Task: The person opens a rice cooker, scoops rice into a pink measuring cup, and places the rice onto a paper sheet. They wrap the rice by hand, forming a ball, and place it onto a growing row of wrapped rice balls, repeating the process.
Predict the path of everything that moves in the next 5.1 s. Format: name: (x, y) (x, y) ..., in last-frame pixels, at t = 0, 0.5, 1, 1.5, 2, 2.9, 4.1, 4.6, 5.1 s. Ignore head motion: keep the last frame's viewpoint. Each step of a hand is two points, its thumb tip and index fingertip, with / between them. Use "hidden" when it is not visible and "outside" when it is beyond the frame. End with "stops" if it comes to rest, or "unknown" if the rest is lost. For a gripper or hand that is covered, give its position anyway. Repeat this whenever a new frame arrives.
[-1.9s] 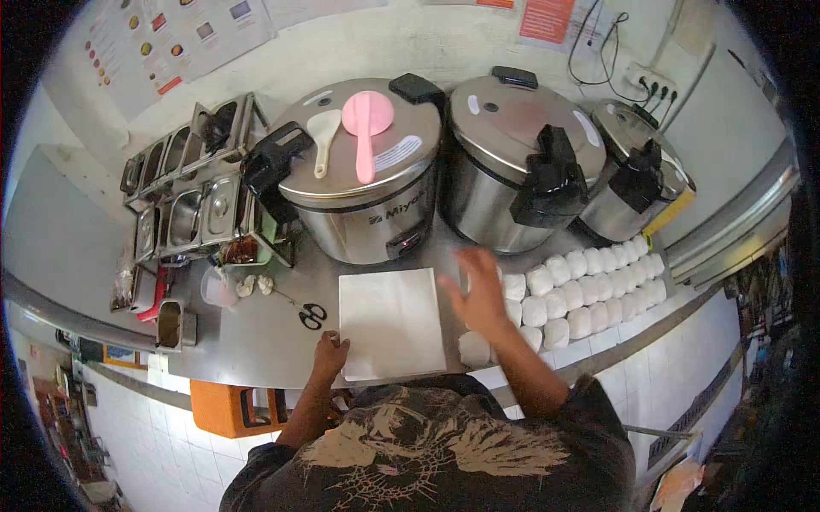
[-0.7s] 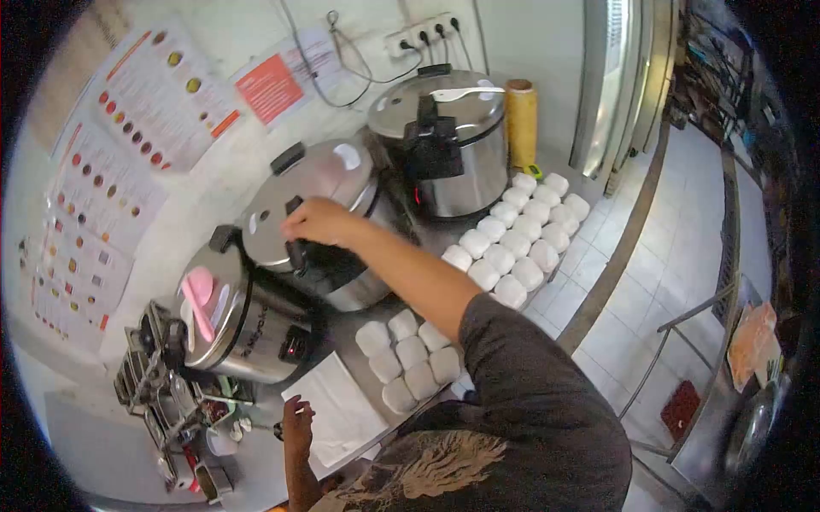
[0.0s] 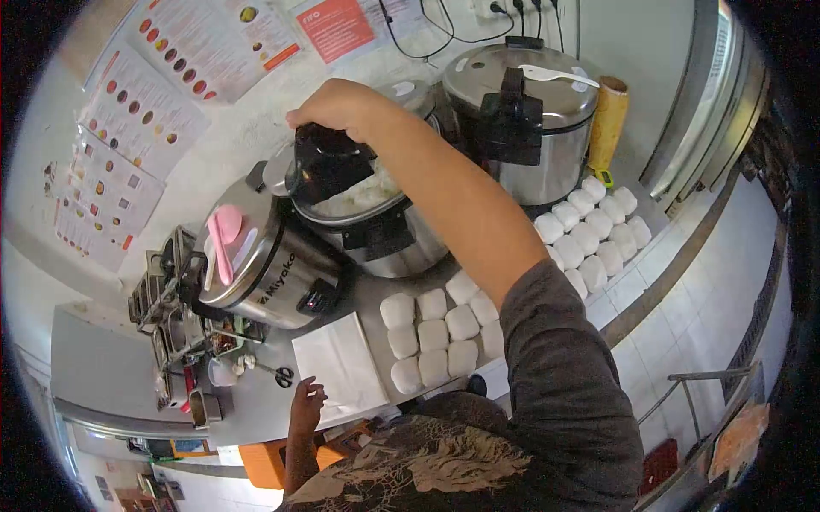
pink measuring cup: (224, 230) (224, 230) (224, 230) (224, 230) (189, 212) (245, 399) (249, 383) hidden hidden
white rice paddle: (210, 256) (210, 256) (210, 256) (210, 256) (202, 250) (228, 401) (223, 383) (234, 396) (234, 396)
hinged steel rice cooker lid: (359, 134) (363, 168) (327, 173) (329, 191) stops
hinged Miyako rice cooker lid: (236, 243) (236, 243) (236, 243) (236, 243) (236, 243) (226, 248) (217, 262) (199, 184) (242, 115)
left hand: (320, 391)/(313, 379) (332, 390)/(326, 375) (274, 382)/(272, 371) (192, 341)/(187, 331) (204, 287)/(201, 273) (239, 408)/(246, 404) (236, 383)/(230, 379) (195, 322)/(196, 320) (193, 324)/(195, 321)
right hand: (285, 123)/(310, 120) (329, 199)/(333, 184) (307, 165)/(321, 148) (270, 220)/(290, 184) (191, 248)/(195, 223) (183, 294)/(169, 293) (150, 288)/(143, 280) (109, 204)/(114, 183) (136, 110)/(153, 91)

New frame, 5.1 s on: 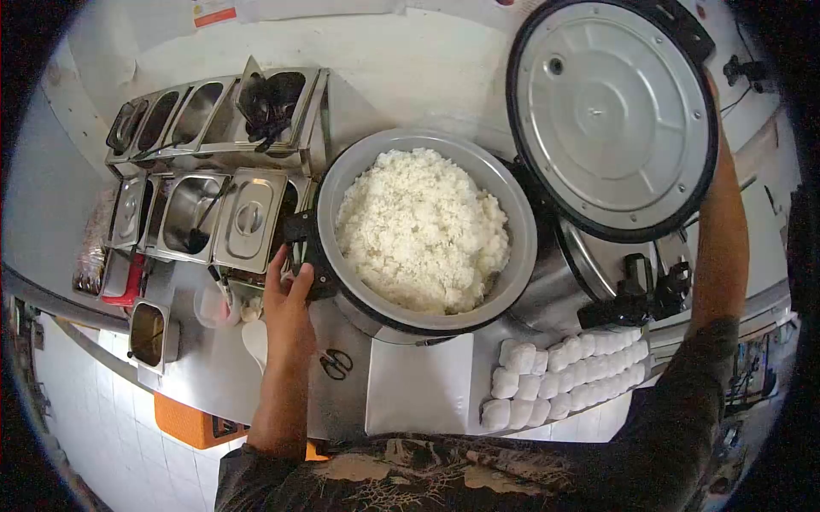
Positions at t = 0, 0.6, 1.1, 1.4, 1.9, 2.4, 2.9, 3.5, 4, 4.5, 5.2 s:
hinged Miyako rice cooker lid: (611, 115) (619, 126) (623, 130) (623, 130) (623, 130) (623, 130) (623, 130) (623, 130) hidden hidden hidden
left hand: (308, 268)/(288, 250) (363, 243)/(368, 233) (360, 223)/(361, 212) (358, 230)/(359, 221) (403, 270)/(417, 263) (349, 272)/(354, 255) (316, 355)/(318, 341) outside/(375, 510) outside outside unknown
right hand: (695, 47)/(674, 33) (755, 89)/(730, 66) (690, 261)/(717, 206) (646, 305)/(679, 253) (432, 292)/(435, 262) (456, 264)/(459, 258) (487, 270)/(489, 258) (600, 371)/(585, 354) outside outside unknown

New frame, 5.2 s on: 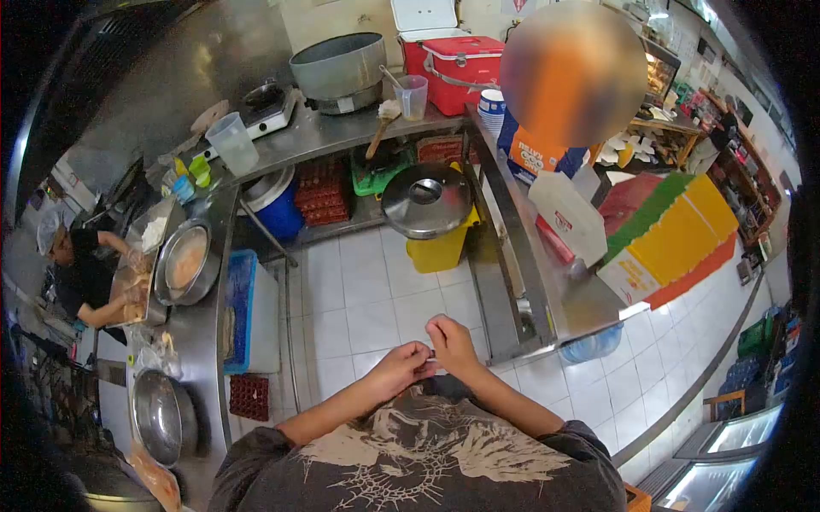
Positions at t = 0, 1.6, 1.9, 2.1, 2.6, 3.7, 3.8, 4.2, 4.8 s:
large round steel pot lid: (427, 200) (386, 225) (310, 228) (279, 192) (306, 160) (298, 143) stops
left hand: (426, 351)/(429, 355) (312, 325)/(319, 329) (318, 339)/(326, 342) (331, 352)/(334, 360) (305, 325)/(311, 332) (280, 280)/(286, 286) (260, 239)/(266, 244) (288, 167)/(292, 169) (371, 189)/(376, 192)
right hand: (428, 328)/(429, 329) (375, 207)/(379, 206) (311, 196)/(313, 195) (285, 156)/(284, 151) (289, 137)/(293, 135) (277, 132)/(275, 123) (270, 138)/(267, 134) (297, 160)/(292, 155) (402, 175)/(403, 178)

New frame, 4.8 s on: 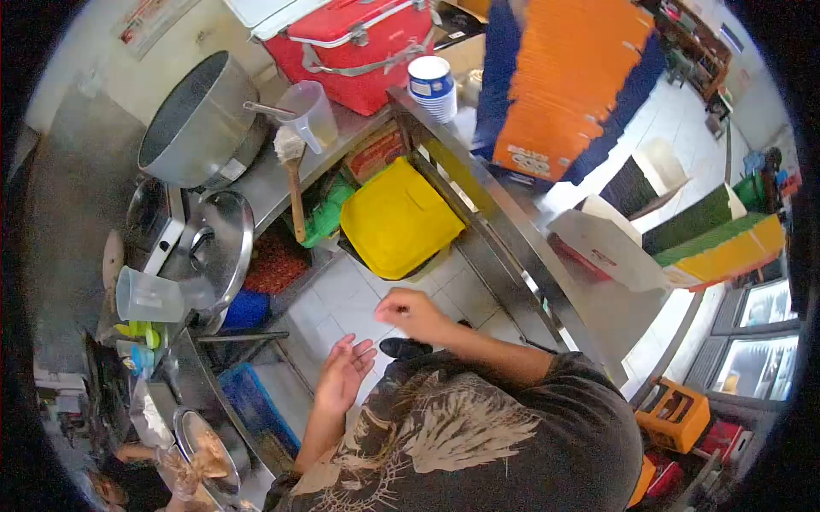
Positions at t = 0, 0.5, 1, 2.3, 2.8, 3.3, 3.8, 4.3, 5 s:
left hand: (347, 348)/(353, 339) (404, 390)/(407, 382) (470, 455)/(469, 457) outside outside (625, 483)/(625, 477) outside/(643, 510) outside outside
right hand: (379, 317)/(381, 316) (517, 342)/(526, 318) (519, 466)/(514, 466) outside outside outside outside unknown

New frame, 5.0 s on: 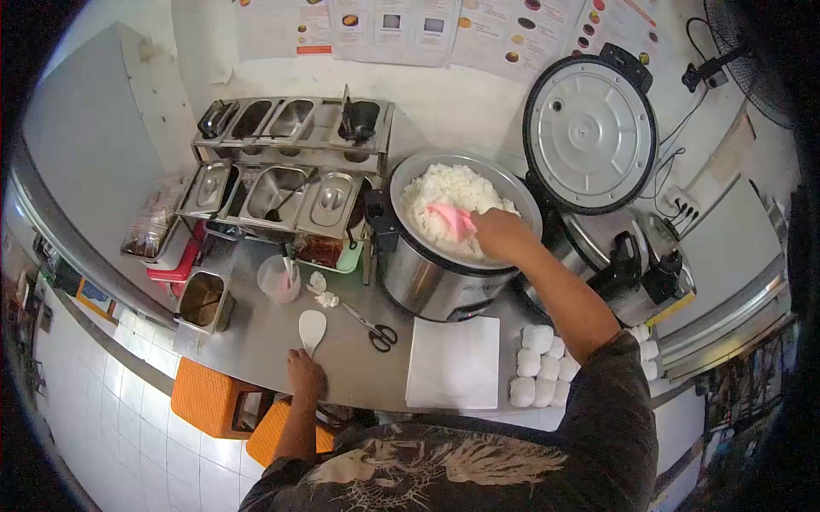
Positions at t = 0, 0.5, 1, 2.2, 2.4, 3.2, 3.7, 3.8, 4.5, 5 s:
pink measuring cup: (452, 220) (483, 190) (491, 202) (437, 224) (470, 208) (508, 234) (505, 235) (505, 235) (496, 234) (486, 230)
white rice paddle: (311, 333) (304, 324) (326, 319) (374, 269) (393, 241) (474, 212) (504, 223) (504, 220) (493, 227) (484, 208)
portion of cooked white rice: hidden hidden hidden (431, 219) (463, 204) (514, 226) (513, 229) (514, 229) (507, 230) (498, 226)
left hand: (310, 363)/(303, 354) (306, 357)/(305, 353) (320, 351)/(322, 351) (356, 312)/(359, 289) (371, 283)/(377, 255) (458, 237)/(468, 212) (485, 244)/(493, 228) (485, 236)/(493, 223) (482, 237)/(486, 230) (471, 219)/(476, 209)
right hand: (481, 231)/(481, 226) (510, 209)/(510, 206) (531, 213)/(523, 195) (470, 235)/(477, 243) (501, 222)/(500, 231) (528, 267)/(520, 265) (519, 271)/(515, 263) (521, 270)/(518, 264) (518, 273)/(514, 259) (516, 272)/(511, 265)

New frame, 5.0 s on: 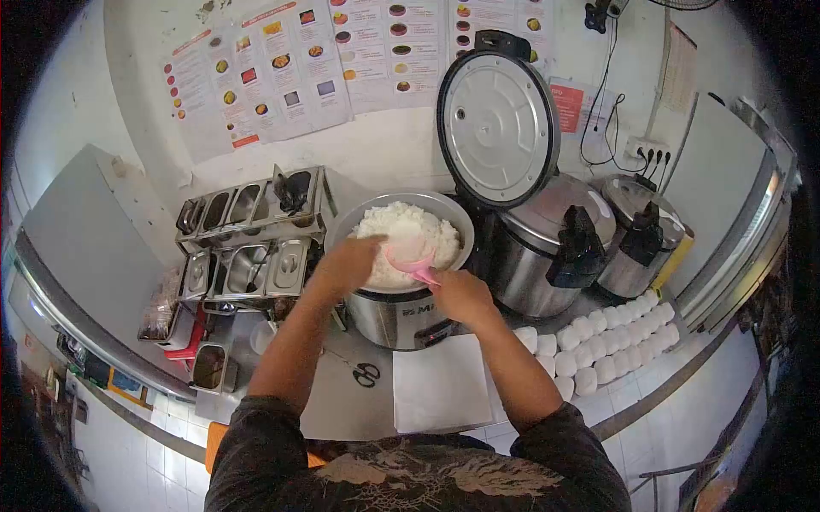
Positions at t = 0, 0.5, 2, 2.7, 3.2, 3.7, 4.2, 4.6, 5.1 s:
pink measuring cup: (410, 255) (411, 259) (450, 375) (461, 364) (462, 366) (460, 368) (460, 366) (452, 369) (430, 399)
white rice paddle: (401, 236) (407, 254) (365, 252) stops
portion of cooked white rice: (407, 248) (410, 252) (448, 372) (459, 361) (460, 363) (459, 365) (459, 363) (451, 366) hidden
left hand: (375, 251)/(383, 240) (385, 274)/(393, 262) (405, 431)/(411, 413) (408, 403)/(394, 406) (410, 396)/(402, 399) (418, 394)/(415, 393) (410, 412)/(403, 405) (403, 415)/(391, 408) (402, 415)/(390, 407)
right hand: (435, 285)/(435, 280) (435, 284)/(434, 276) (471, 400)/(476, 388) (477, 394)/(471, 389) (479, 393)/(474, 388) (479, 393)/(474, 388) (480, 393)/(475, 388) (475, 395)/(470, 386) (464, 414)/(449, 399)

